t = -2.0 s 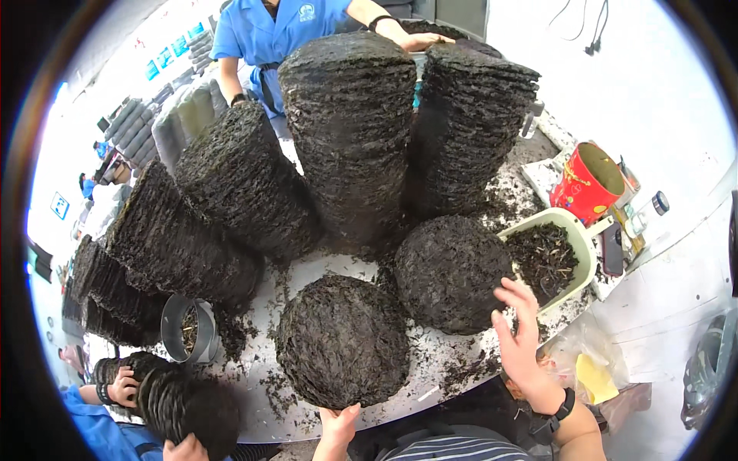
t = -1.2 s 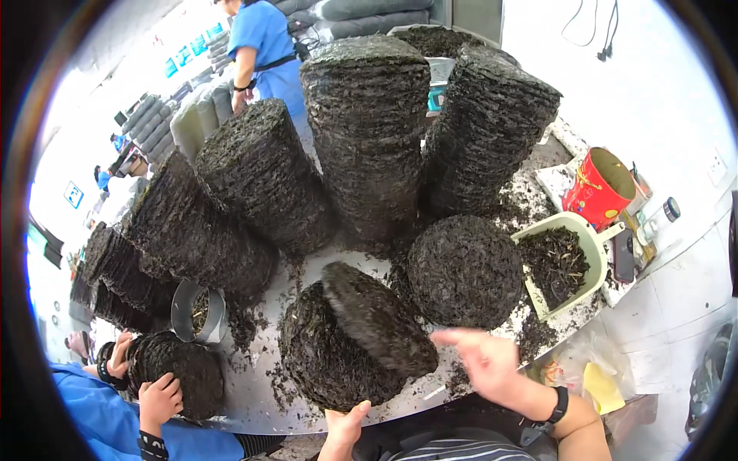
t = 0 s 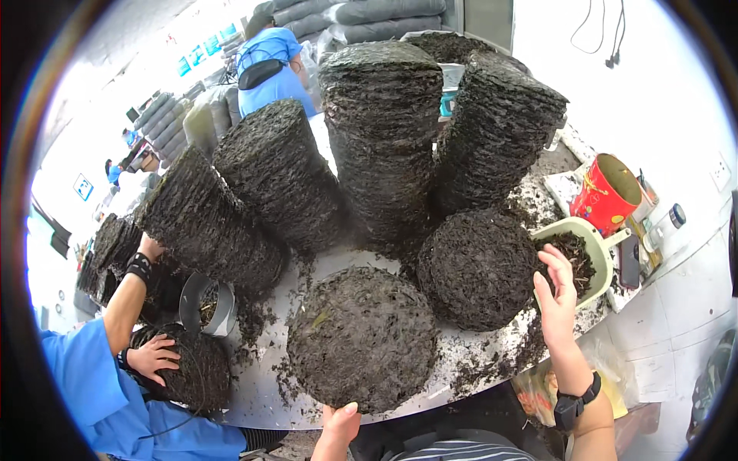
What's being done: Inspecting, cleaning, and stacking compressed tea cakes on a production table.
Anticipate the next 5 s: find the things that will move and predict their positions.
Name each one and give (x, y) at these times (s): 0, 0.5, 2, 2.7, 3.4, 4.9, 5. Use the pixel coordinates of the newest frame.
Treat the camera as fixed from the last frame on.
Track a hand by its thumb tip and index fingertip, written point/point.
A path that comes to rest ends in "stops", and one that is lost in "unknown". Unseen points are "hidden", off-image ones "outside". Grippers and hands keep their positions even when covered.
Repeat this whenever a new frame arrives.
round tea cake with green fleck: (362, 340) (381, 341) (394, 342) (403, 347) (405, 348) (433, 368) (430, 369)
left hand: (352, 406)/(340, 370) (376, 406)/(361, 373) (381, 406)/(367, 373) (387, 405)/(378, 377) (390, 408)/(382, 377) (406, 432)/(404, 393) (403, 433)/(401, 393)
right hand: (537, 276)/(542, 255) (491, 225)/(494, 225) (577, 237)/(576, 227) (445, 259)/(442, 255) (547, 221)/(547, 216) (424, 341)/(425, 333) (439, 323)/(440, 319)

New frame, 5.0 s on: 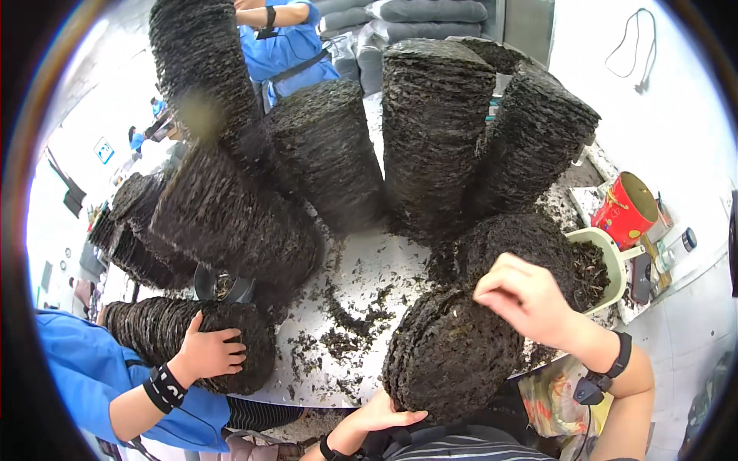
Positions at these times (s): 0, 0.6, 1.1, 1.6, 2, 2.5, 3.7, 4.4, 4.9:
round tea cake with green fleck: (454, 354) (451, 352) (434, 315) (398, 326) (532, 254) (521, 260) (521, 260) hidden hidden
round dark tea cake: hidden hidden hidden hidden (389, 333) (390, 325) (405, 324) (520, 255) (503, 261)
round dark tea cake: hidden hidden hidden hidden hidden hidden hidden (407, 330) (382, 330)
left hand: (424, 413)/(425, 374) (419, 409)/(420, 375) (426, 382)/(411, 345) (415, 392)/(399, 369) (397, 384)/(377, 353) (387, 379)/(366, 350) (407, 378)/(391, 346) (431, 372)/(416, 340) (410, 367)/(397, 344)
right hand: (484, 296)/(487, 292) (518, 259)/(520, 258) (515, 336)/(520, 301) (427, 397)/(421, 353) (572, 287)/(579, 267) (571, 250)/(570, 241) (560, 239)/(558, 240) (555, 241)/(552, 237) (529, 262)/(531, 235)

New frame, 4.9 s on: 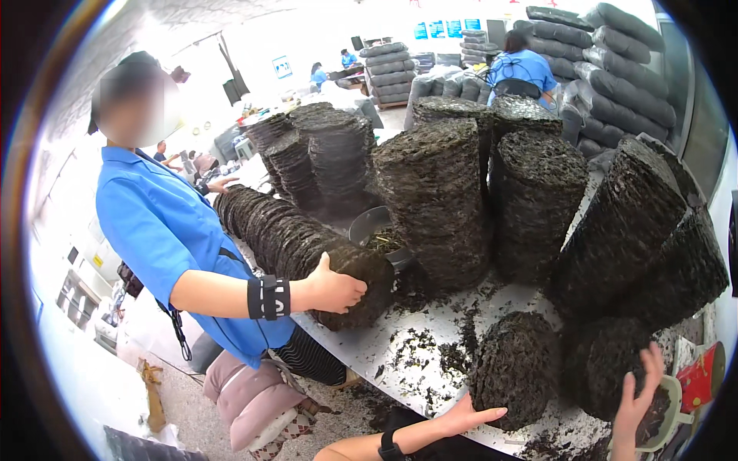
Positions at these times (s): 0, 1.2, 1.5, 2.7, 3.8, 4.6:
round dark tea cake: (514, 370) (496, 369) (491, 350) (521, 348) (635, 367) (635, 367)
round dark tea cake: hidden hidden hidden hidden (486, 350) (508, 356)
left hand: (503, 411)/(498, 387) (490, 406)/(483, 374) (476, 410)/(482, 392) (451, 392)/(467, 366) (444, 392)/(455, 378) (472, 399)/(476, 368)
right hand: (633, 375)/(646, 355) outside outside/(419, 425) (520, 424)/(519, 402) outside (628, 354)/(630, 353)

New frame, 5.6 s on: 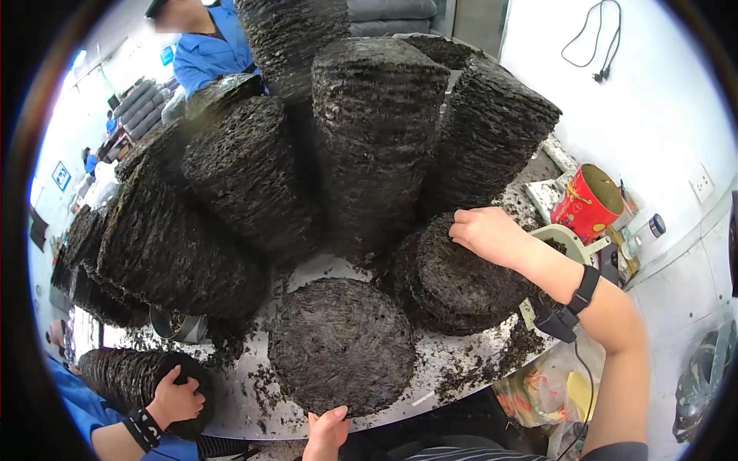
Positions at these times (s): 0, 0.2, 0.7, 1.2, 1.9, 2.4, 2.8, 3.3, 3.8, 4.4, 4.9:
round dark tea cake: (343, 347) (346, 344) (344, 345) (345, 345) (331, 345) (328, 350) (323, 357) (478, 262) (521, 273) (521, 273) hidden
round dark tea cake: hidden hidden hidden hidden hidden hidden hidden (321, 346) (358, 310) (395, 301) (499, 272)
left hand: (337, 407)/(322, 378) (338, 401)/(326, 379) (336, 407)/(327, 375) (334, 411)/(327, 376) (340, 401)/(339, 376) (372, 405)/(358, 384) (363, 413)/(345, 375) (318, 405)/(315, 379) (342, 387)/(337, 347) (395, 383)/(379, 347) (467, 341)/(480, 295)
right hand: (462, 238)/(463, 237) (454, 235)/(455, 234) (475, 234)/(479, 229) (499, 220)/(492, 221) (471, 356)/(468, 337) (370, 374)/(369, 362) (375, 411)/(352, 370) (570, 266)/(553, 250) (559, 295)/(558, 287) (494, 324)/(496, 319) (550, 305)/(544, 296)

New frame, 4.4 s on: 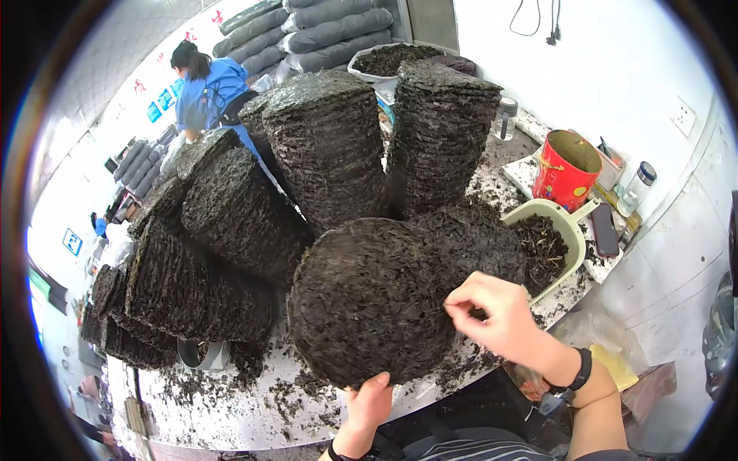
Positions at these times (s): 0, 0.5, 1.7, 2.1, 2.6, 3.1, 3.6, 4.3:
round dark tea cake: (371, 302) (461, 259) hidden hidden hidden hidden hidden hidden
short stack of tea cakes: (473, 254) (473, 254) (331, 319) (310, 351) (312, 344) (311, 348) (252, 416) (193, 399)
left hand: (381, 377)/(364, 345) (444, 330)/(443, 285) (405, 359)/(354, 314) (347, 390)/(310, 354) (334, 393)/(298, 368) (320, 394)/(286, 369) (293, 447)/(252, 426) (238, 406)/(200, 381)
right hand: (461, 310)/(460, 305) (541, 283)/(536, 274) (476, 243)/(453, 248) (432, 303)/(419, 299) (429, 316)/(421, 302) (423, 309)/(400, 308) (303, 374)/(302, 386) (352, 372)/(347, 368)

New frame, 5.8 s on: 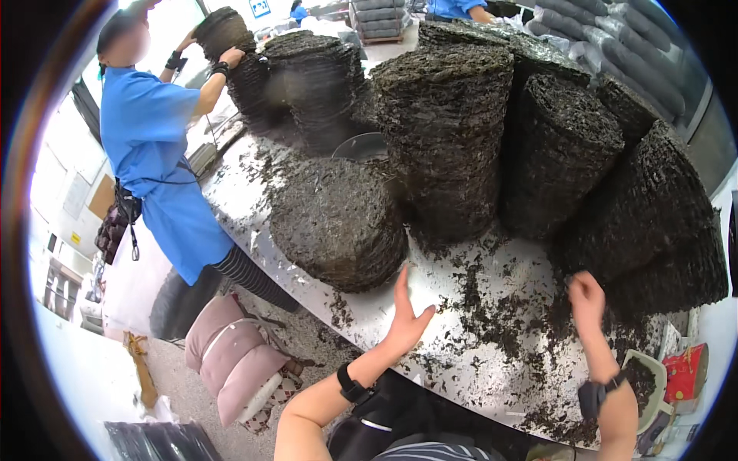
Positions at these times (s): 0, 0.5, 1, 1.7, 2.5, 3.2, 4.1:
tall stack of tea cakes: (442, 133) (442, 133) (442, 133) (473, 161) (558, 182) (548, 269) (580, 270)
left hand: (428, 306)/(401, 267) (382, 298)/(352, 272) (429, 248)/(408, 221) (436, 259)/(417, 237) (459, 244)/(432, 198) (584, 358)/(605, 303) (555, 314)/(523, 273)
right hand: (574, 283)/(573, 281) (611, 310)/(616, 291) (483, 120)/(480, 59) (525, 161)/(520, 102) (577, 285)/(627, 262) (569, 340)/(561, 324) (544, 351)/(574, 333)

